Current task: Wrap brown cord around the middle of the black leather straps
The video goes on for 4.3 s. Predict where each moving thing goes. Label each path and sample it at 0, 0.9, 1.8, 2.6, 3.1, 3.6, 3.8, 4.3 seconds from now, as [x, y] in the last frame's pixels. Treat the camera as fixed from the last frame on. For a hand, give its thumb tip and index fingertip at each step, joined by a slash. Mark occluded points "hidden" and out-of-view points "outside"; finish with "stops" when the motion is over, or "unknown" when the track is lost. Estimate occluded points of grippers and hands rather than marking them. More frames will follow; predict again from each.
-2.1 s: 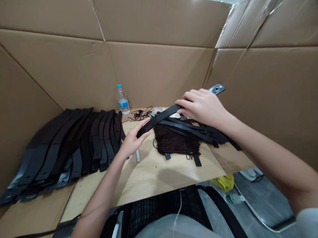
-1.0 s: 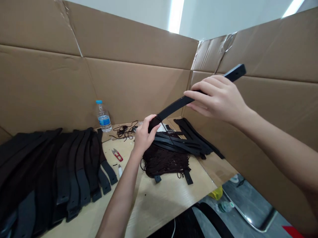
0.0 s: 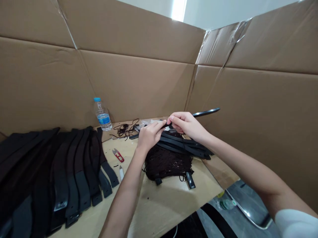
black leather strap: [169, 122] [173, 134] [170, 130] [156, 109] [146, 104] [141, 116] [142, 113] [143, 112]
brown cord: [165, 123] [168, 126] [166, 130] [149, 125] [140, 124] [127, 129] [126, 127] [122, 120]
left hand: [164, 128]/[166, 123] [171, 134]/[169, 129] [169, 132]/[166, 129] [153, 126]/[148, 128] [145, 128]/[139, 128] [137, 135]/[131, 134] [134, 132]/[130, 124] [124, 124]/[124, 114]
right hand: [168, 118]/[169, 126] [167, 118]/[168, 125] [165, 124]/[168, 131] [157, 134]/[163, 140] [156, 134]/[153, 136] [153, 110]/[157, 104] [154, 107]/[159, 102] [161, 116]/[163, 103]

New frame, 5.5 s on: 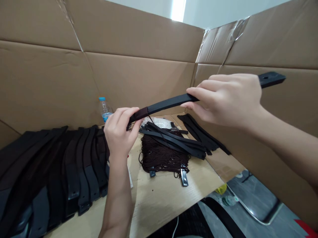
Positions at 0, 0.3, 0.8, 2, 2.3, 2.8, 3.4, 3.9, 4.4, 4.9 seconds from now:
black leather strap: [164, 104] [165, 109] [170, 109] [166, 112] [166, 113] [170, 112] [172, 118] [175, 121] [176, 117] [173, 121]
brown cord: [144, 113] [147, 115] [155, 116] [152, 117] [153, 116] [158, 115] [161, 120] [165, 122] [165, 120] [162, 122]
left hand: [140, 118]/[140, 110] [143, 119]/[144, 111] [150, 121]/[150, 110] [147, 119]/[147, 113] [145, 119]/[146, 113] [153, 121]/[151, 111] [155, 122]/[154, 117] [156, 123]/[156, 120] [159, 123]/[159, 120] [158, 124]/[157, 118]
right hand: [183, 103]/[193, 100] [185, 106]/[203, 106] [187, 102]/[197, 94] [184, 108]/[190, 113] [183, 111]/[187, 116] [188, 113]/[187, 108] [190, 116]/[201, 120] [192, 114]/[204, 118] [191, 116]/[197, 114] [189, 119]/[190, 124]

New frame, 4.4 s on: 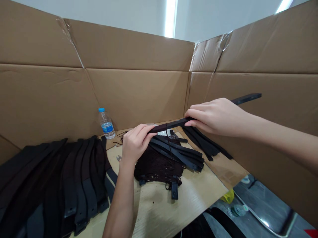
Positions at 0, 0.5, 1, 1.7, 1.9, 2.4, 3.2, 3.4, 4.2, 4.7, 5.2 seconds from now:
black leather strap: [171, 124] [169, 128] [171, 128] [176, 130] [176, 133] [177, 136] [175, 137] [176, 138] [181, 141] [182, 144] [182, 147]
brown cord: [161, 128] [159, 130] [164, 128] [167, 132] [167, 133] [170, 136] [169, 137] [171, 138] [175, 141] [176, 144] [175, 146]
left hand: [155, 132]/[155, 128] [155, 132]/[153, 126] [158, 132]/[154, 126] [161, 135]/[158, 129] [162, 137]/[158, 131] [162, 139]/[161, 133] [164, 141]/[162, 134] [161, 139]/[162, 136] [161, 145]/[166, 142] [162, 146]/[168, 141] [162, 143]/[164, 144]
right hand: [185, 123]/[191, 120] [184, 126]/[186, 130] [186, 122]/[197, 136] [188, 132]/[195, 133] [189, 132]/[198, 136] [191, 137]/[189, 132] [190, 137]/[188, 138] [191, 138]/[192, 144] [196, 147]/[194, 141] [198, 146]/[202, 149] [195, 147]/[199, 155]

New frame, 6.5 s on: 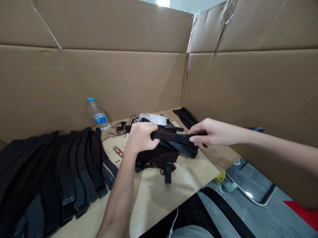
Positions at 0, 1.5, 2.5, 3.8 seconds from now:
black leather strap: [176, 138] [179, 156] [178, 167] [179, 169]
brown cord: [169, 137] [168, 157] [169, 170] [171, 170]
left hand: [155, 137]/[154, 137] [156, 163]/[155, 166] [161, 174]/[154, 178] [160, 178]/[160, 176]
right hand: [189, 139]/[191, 144] [192, 160]/[190, 152] [196, 165]/[190, 159] [196, 173]/[193, 167]

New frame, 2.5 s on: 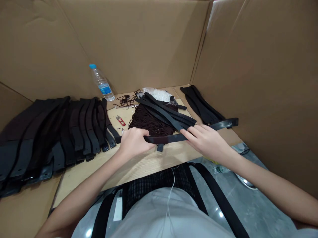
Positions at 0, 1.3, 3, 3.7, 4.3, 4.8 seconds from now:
black leather strap: [169, 139] [171, 141] [168, 148] [167, 146] [167, 147] [170, 149]
brown cord: [160, 140] [163, 142] [160, 148] [159, 146] [158, 146] [163, 148]
left hand: [152, 142]/[145, 144] [152, 146]/[152, 145] [148, 150]/[149, 150] [153, 150]/[153, 150] [155, 155]/[158, 138] [163, 153]/[166, 143]
right hand: [186, 139]/[182, 133] [186, 147]/[185, 142] [188, 148]/[189, 149] [180, 149]/[181, 152] [179, 148]/[184, 154] [182, 152]/[181, 151]

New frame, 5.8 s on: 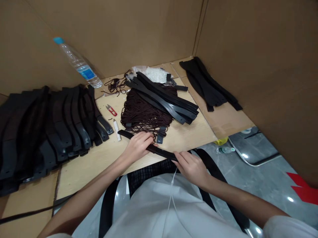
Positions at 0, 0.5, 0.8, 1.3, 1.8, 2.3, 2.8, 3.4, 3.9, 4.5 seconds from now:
black leather strap: [161, 153] [156, 138] [130, 124] [112, 128] [120, 126] [126, 132] [121, 135] [117, 140] [115, 143] [121, 140]
brown cord: [154, 147] [146, 138] [118, 126] [103, 130] [112, 133] [115, 142] [118, 141] [113, 139] [110, 141] [115, 138]
left hand: [154, 143]/[153, 144] [142, 141]/[143, 129] [103, 133]/[96, 128] [99, 137]/[101, 136] [116, 139]/[117, 141] [115, 156]/[119, 158] [119, 148]/[120, 151] [116, 145]/[117, 149] [116, 146]/[116, 141] [117, 150]/[117, 142]
right hand: [174, 159]/[172, 154] [170, 143]/[168, 141] [159, 131]/[158, 132] [141, 133]/[142, 133] [145, 135]/[145, 134] [149, 135]/[149, 135] [142, 140]/[154, 151] [137, 155]/[139, 167] [131, 159]/[133, 165] [139, 154]/[150, 166]

